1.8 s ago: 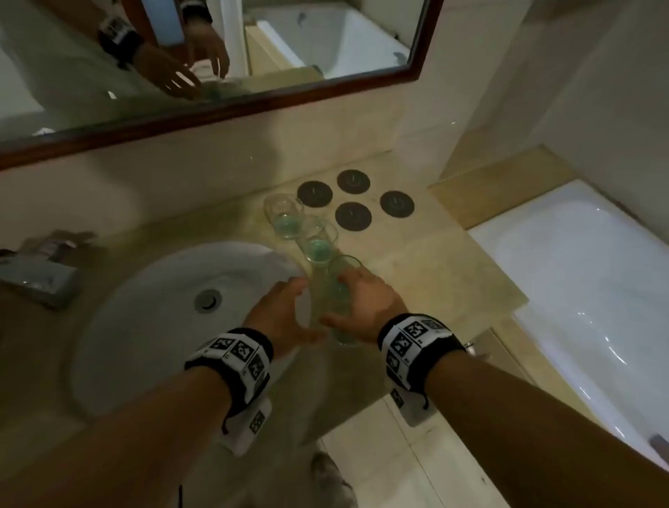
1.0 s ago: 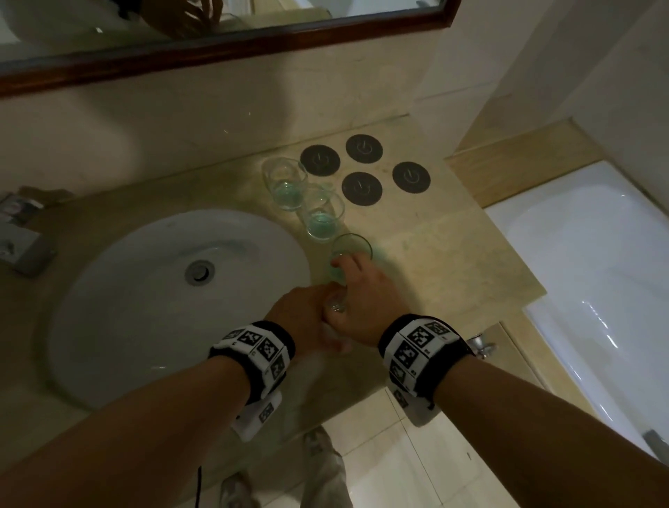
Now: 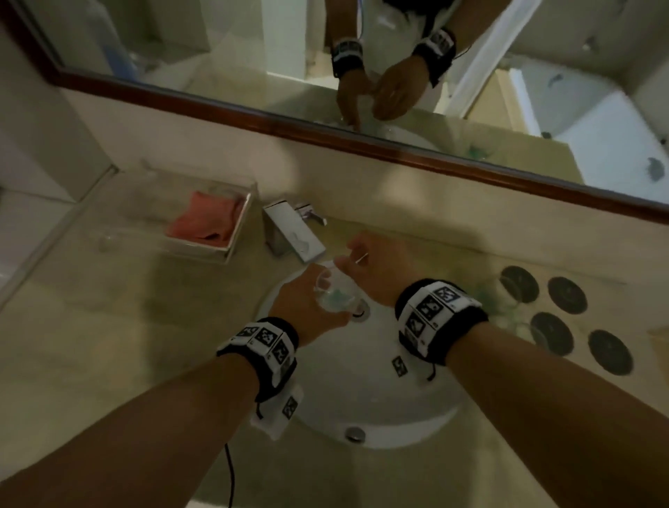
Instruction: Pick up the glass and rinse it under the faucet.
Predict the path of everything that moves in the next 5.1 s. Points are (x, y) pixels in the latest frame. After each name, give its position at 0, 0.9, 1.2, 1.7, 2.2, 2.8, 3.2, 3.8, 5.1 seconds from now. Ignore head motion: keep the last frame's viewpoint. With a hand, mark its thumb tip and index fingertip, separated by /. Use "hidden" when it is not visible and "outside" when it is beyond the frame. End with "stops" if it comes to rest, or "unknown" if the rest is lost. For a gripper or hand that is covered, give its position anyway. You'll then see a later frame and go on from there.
clear drinking glass: (336, 290) (311, 284) (310, 285) (310, 288) (308, 286) (307, 285) (317, 300) (315, 295) (317, 309)
left hand: (351, 316)/(333, 275) (327, 301)/(308, 271) (325, 303)/(307, 269) (329, 306)/(305, 277) (327, 304)/(304, 274) (321, 293)/(307, 277) (313, 270)/(312, 286) (320, 283)/(315, 284) (327, 299)/(319, 306)
right hand: (336, 255)/(347, 246) (319, 215)/(326, 222) (318, 214)/(325, 221) (322, 215)/(331, 214) (324, 214)/(330, 210) (312, 269)/(312, 275) (308, 266)/(318, 278) (317, 282)/(322, 283) (306, 288)/(318, 300)

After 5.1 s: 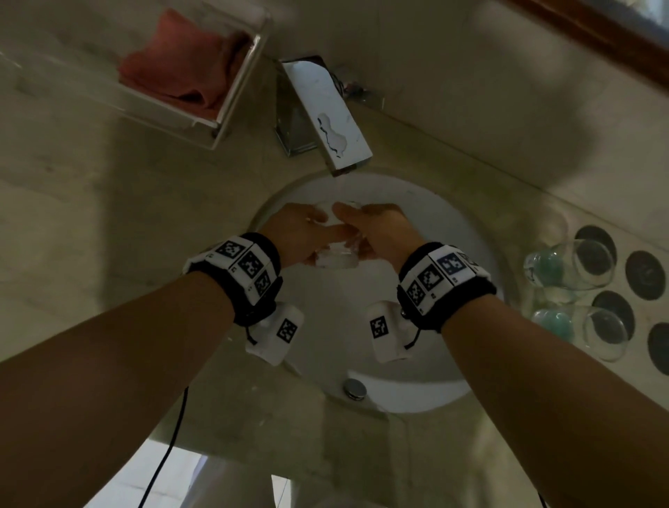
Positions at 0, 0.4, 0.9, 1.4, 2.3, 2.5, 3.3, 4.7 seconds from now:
clear drinking glass: (337, 239) (335, 210) (338, 218) (342, 261) (336, 208) (341, 235) (338, 215) (333, 195)
left hand: (352, 227)/(338, 233) (347, 242)/(336, 196) (354, 232)/(330, 190) (352, 226)/(328, 253) (343, 241)/(329, 191) (349, 229)/(334, 213) (362, 225)/(350, 218) (355, 214)/(352, 221)
right hand: (327, 206)/(339, 225) (329, 230)/(345, 194) (330, 206)/(348, 194) (337, 208)/(350, 235) (327, 234)/(351, 189) (335, 204)/(348, 213) (340, 191)/(336, 191) (337, 179)/(350, 183)

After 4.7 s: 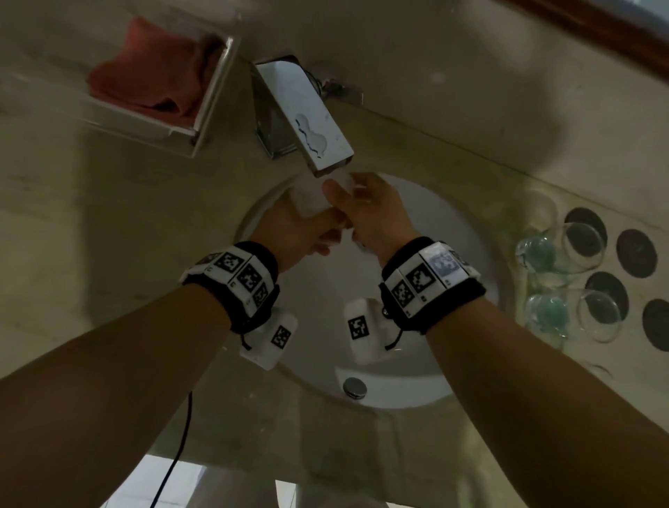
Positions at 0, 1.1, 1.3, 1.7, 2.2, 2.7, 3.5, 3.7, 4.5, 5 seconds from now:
clear drinking glass: (319, 196) (366, 263) (391, 273) (487, 332) (550, 456) (556, 467) hidden hidden hidden hidden
clear drinking glass: hidden (566, 383) (566, 383) (566, 383) (566, 383) (564, 382) (538, 325) (480, 274) (329, 208) (327, 206)
left hand: (342, 213)/(340, 221) (352, 217)/(336, 255) (382, 228)/(367, 257) (463, 275)/(448, 295) (530, 375)/(529, 373) (560, 421)/(562, 349) (549, 371)/(545, 300) (493, 319)/(480, 249) (341, 227)/(325, 202) (341, 222)/(323, 188)
right hand: (321, 180)/(336, 183) (382, 235)/(357, 256) (399, 250)/(394, 270) (456, 347)/(502, 309) (519, 463)/(563, 430) (523, 478)/(571, 445) (536, 378)/(585, 326) (461, 318)/(506, 255) (310, 242)/(342, 185) (312, 232)/(340, 182)

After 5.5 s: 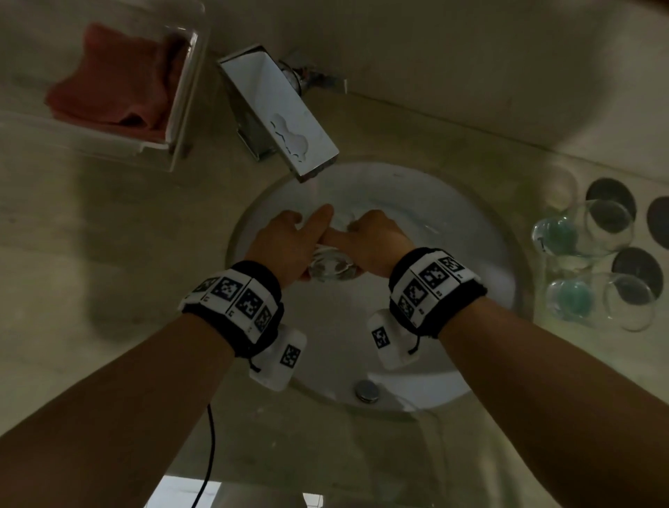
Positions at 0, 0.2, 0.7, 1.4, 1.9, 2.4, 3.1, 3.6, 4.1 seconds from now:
clear drinking glass: (332, 260) (333, 259) (330, 200) (325, 201) (335, 243) (326, 222) (316, 206) (315, 209) (311, 211)
left hand: (333, 199)/(311, 221) (335, 205)/(316, 226) (331, 226)/(312, 185) (340, 229)/(311, 185) (324, 199)/(321, 222) (304, 196)/(323, 207) (319, 200)/(309, 178) (283, 168)/(291, 206) (310, 221)/(308, 195)
right hand: (316, 228)/(344, 247) (313, 233)/(341, 244) (311, 234)/(340, 173) (310, 230)/(337, 170) (327, 195)/(335, 224) (305, 204)/(341, 192) (328, 170)/(331, 212) (314, 174)/(309, 170) (293, 202)/(327, 176)

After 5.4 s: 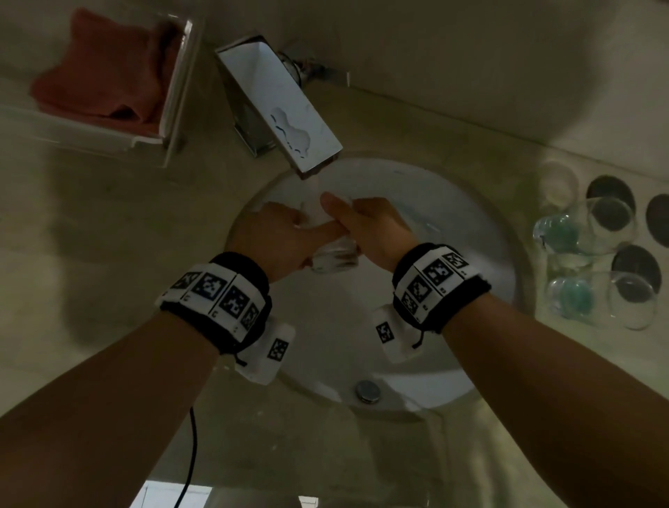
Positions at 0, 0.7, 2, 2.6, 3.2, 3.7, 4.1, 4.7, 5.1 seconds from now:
clear drinking glass: (332, 246) (350, 277) (624, 378) (617, 372) hidden hidden hidden hidden hidden
clear drinking glass: (600, 299) (600, 299) (624, 307) (607, 286) (427, 229) (332, 205) (323, 202) (327, 223) (339, 272)
left hand: (349, 219)/(316, 243) (370, 241)/(334, 276) (587, 327)/(607, 311) (569, 310)/(566, 301) (406, 257)/(413, 249) (329, 238)/(319, 224) (335, 232)/(315, 184) (341, 215)/(320, 217) (323, 211)/(317, 257)
right hand: (319, 192)/(327, 228) (343, 221)/(350, 248) (593, 402)/(639, 359) (584, 402)/(629, 350) (460, 288)/(481, 213) (314, 245)/(333, 181) (313, 238)/(332, 175) (313, 241)/(331, 200) (318, 234)/(337, 256)

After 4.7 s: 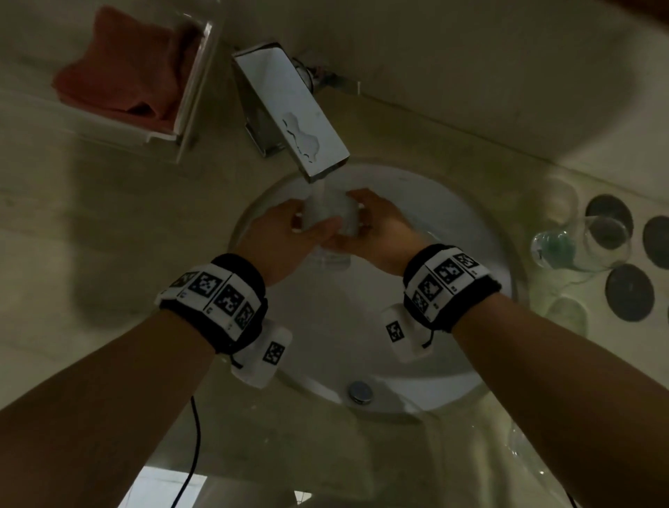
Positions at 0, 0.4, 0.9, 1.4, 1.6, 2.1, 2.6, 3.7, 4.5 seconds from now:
clear drinking glass: (330, 225) (340, 274) (337, 205) (330, 205) (329, 206) (328, 262) (330, 222) (324, 210) (322, 209)
left hand: (344, 218)/(324, 219) (328, 213)/(319, 257) (345, 240)/(322, 184) (344, 245)/(319, 187) (345, 243)/(317, 191) (328, 209)/(312, 260) (349, 262)/(322, 215) (344, 248)/(319, 200) (344, 239)/(318, 189)
right hand: (316, 241)/(336, 202) (321, 236)/(338, 257) (317, 245)/(340, 182) (316, 243)/(337, 178) (316, 245)/(337, 180) (327, 218)/(330, 246) (315, 249)/(334, 202) (313, 236)/(333, 187) (316, 213)/(336, 196)

